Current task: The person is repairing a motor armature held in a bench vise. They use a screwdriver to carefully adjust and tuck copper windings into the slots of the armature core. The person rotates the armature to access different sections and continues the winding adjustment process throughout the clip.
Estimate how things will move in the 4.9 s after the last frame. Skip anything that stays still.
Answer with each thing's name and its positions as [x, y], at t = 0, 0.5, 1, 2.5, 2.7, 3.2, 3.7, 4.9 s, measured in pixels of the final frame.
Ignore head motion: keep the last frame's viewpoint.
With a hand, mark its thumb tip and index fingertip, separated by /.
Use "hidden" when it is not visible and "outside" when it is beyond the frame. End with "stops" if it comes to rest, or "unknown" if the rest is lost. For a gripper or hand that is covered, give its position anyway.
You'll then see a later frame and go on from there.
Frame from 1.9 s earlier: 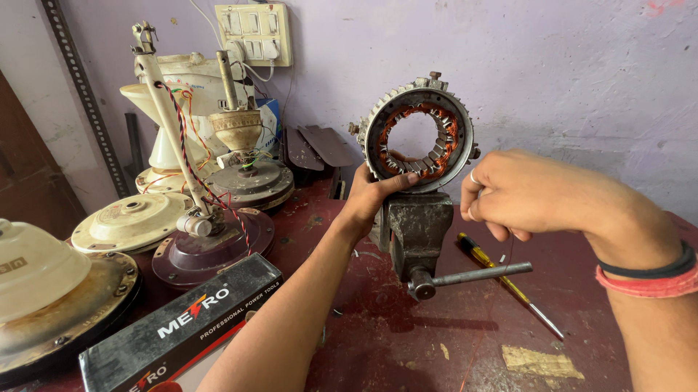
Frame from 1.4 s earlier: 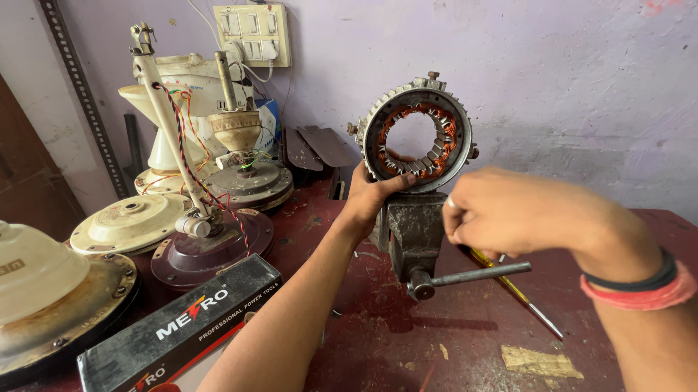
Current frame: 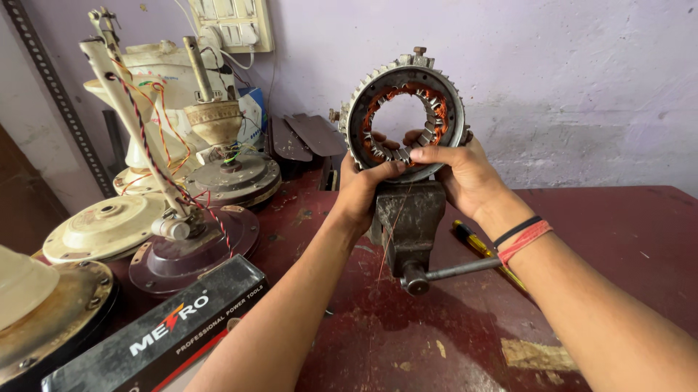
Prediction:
ribbed motor housing with copper windings: [402, 118] [404, 98] [403, 133] [399, 119] [401, 121] [401, 119] [403, 124] [403, 126]
thin copper wire: [392, 233] [407, 196] [421, 198] [426, 164] [425, 168] [417, 166] [423, 172] [416, 175]
left hand: [401, 165]/[386, 139] [407, 143]/[387, 126] [409, 167]/[395, 150] [402, 157]/[387, 137] [404, 156]/[387, 137] [403, 161]/[391, 145] [404, 167]/[395, 150] [402, 162]/[393, 143]
right hand: [417, 153]/[413, 133] [419, 135]/[418, 113] [422, 158]/[422, 130] [419, 142]/[416, 118] [418, 143]/[416, 122] [412, 139]/[412, 119] [414, 147]/[414, 123] [408, 154]/[412, 131]

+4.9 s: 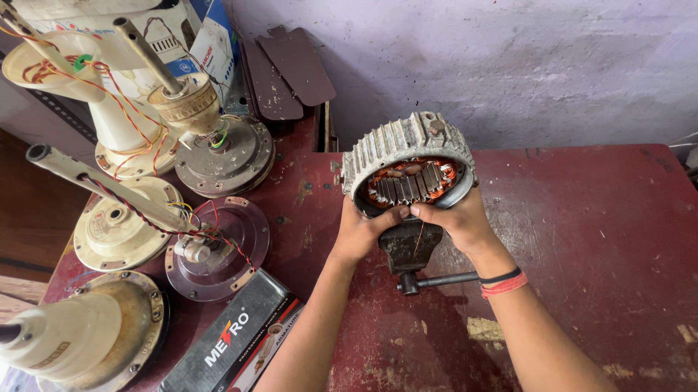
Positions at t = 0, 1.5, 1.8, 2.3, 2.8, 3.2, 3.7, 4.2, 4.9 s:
thin copper wire: [419, 238] [415, 225] [420, 247] [422, 231] [402, 255] [426, 238] [408, 247] stops
right hand: [413, 210]/[418, 170] [421, 227]/[430, 223] [428, 224]/[432, 229] [425, 223]/[427, 222] [410, 217]/[407, 214] [428, 248]/[426, 248] [438, 252]/[439, 239] [408, 241]/[424, 207] [454, 201]/[496, 157]

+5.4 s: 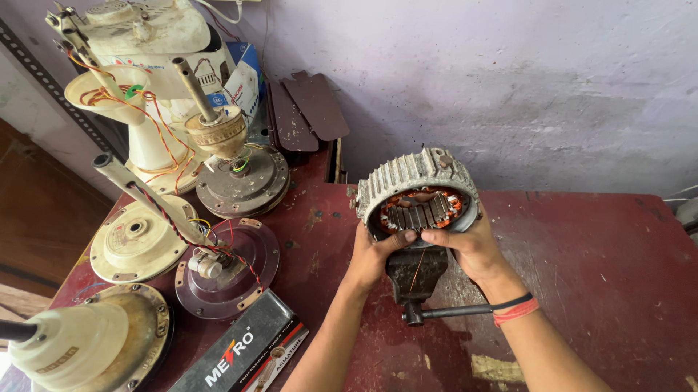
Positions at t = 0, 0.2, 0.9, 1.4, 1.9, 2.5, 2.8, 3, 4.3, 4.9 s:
thin copper wire: [418, 271] [417, 267] [418, 269] [424, 264] [428, 277] [425, 291] [422, 305] [420, 307] [400, 323] [417, 294]
left hand: [414, 234]/[406, 210] [413, 235]/[405, 209] [413, 238]/[399, 210] [425, 274]/[414, 259] [420, 317]/[420, 319] [383, 314]/[354, 285] [413, 247]/[386, 201] [421, 243]/[412, 210] [419, 240]/[407, 214] [418, 239]/[408, 214]
right hand: [426, 235]/[432, 187] [423, 236]/[425, 198] [421, 240]/[423, 207] [424, 237]/[427, 205] [422, 243]/[424, 208] [421, 248]/[422, 208] [421, 243]/[423, 208] [422, 243]/[425, 209] outside [422, 280]/[425, 271]

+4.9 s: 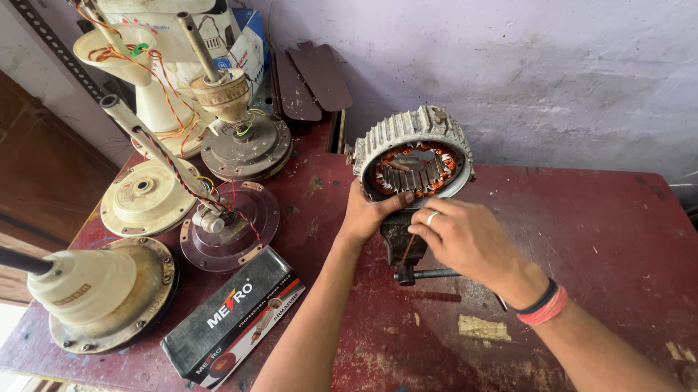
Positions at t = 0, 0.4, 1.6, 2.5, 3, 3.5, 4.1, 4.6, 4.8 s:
yellow-handled screwdriver: [476, 256] [476, 256] [476, 256] [476, 256] [477, 249] [543, 258] [471, 256] [456, 260] [451, 257]
thin copper wire: [408, 250] [411, 245] [420, 241] [418, 247] stops
left hand: [411, 197]/[404, 174] [412, 197]/[404, 175] [412, 196]/[405, 174] [413, 196]/[408, 176] [418, 199]/[408, 174] stops
right hand: [413, 234]/[416, 226] [432, 217]/[422, 203] [428, 213]/[421, 203] [505, 237]/[510, 232] [482, 260]/[484, 257] [494, 229]/[505, 228] [445, 235]/[455, 230] [433, 238]/[441, 233] [431, 237]/[437, 233]

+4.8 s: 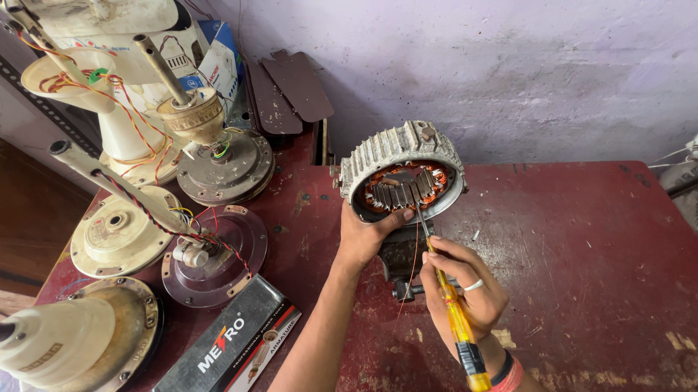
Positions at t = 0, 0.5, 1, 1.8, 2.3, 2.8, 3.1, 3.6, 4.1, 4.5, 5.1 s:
yellow-handled screwdriver: [450, 296] [428, 293] [442, 289] [444, 266] [476, 285] [485, 283] [485, 282] [487, 280] [479, 280] [470, 287] [458, 284]
right hand: [424, 258]/[431, 255] [409, 255]/[417, 254] [419, 251]/[427, 250] [419, 230]/[425, 231] [436, 244]/[444, 244] [440, 245]/[452, 245] [441, 245]/[452, 244] [443, 245]/[452, 242] [439, 245]/[449, 246] [438, 249]/[450, 255] [429, 247]/[440, 249]

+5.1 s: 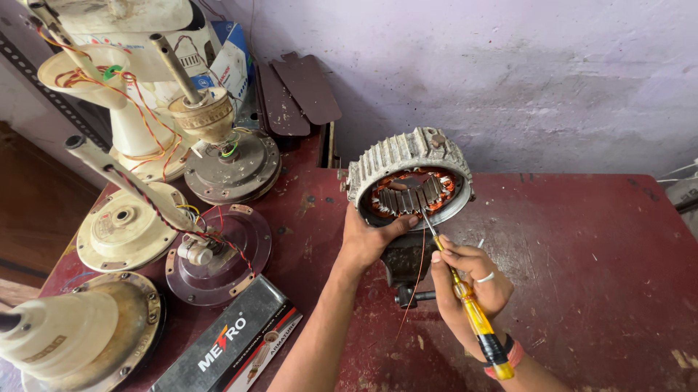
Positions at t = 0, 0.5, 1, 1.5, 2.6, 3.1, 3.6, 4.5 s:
yellow-handled screwdriver: [465, 293] [449, 278] [447, 267] [457, 290] [453, 300] [438, 301] [415, 290] [411, 274]
right hand: [436, 254]/[446, 256] [428, 240]/[436, 242] [424, 231]/[432, 234] [433, 247]/[440, 252] [419, 263]/[428, 261] [415, 271]/[415, 263] [399, 263]/[406, 263] [399, 258]/[402, 248]

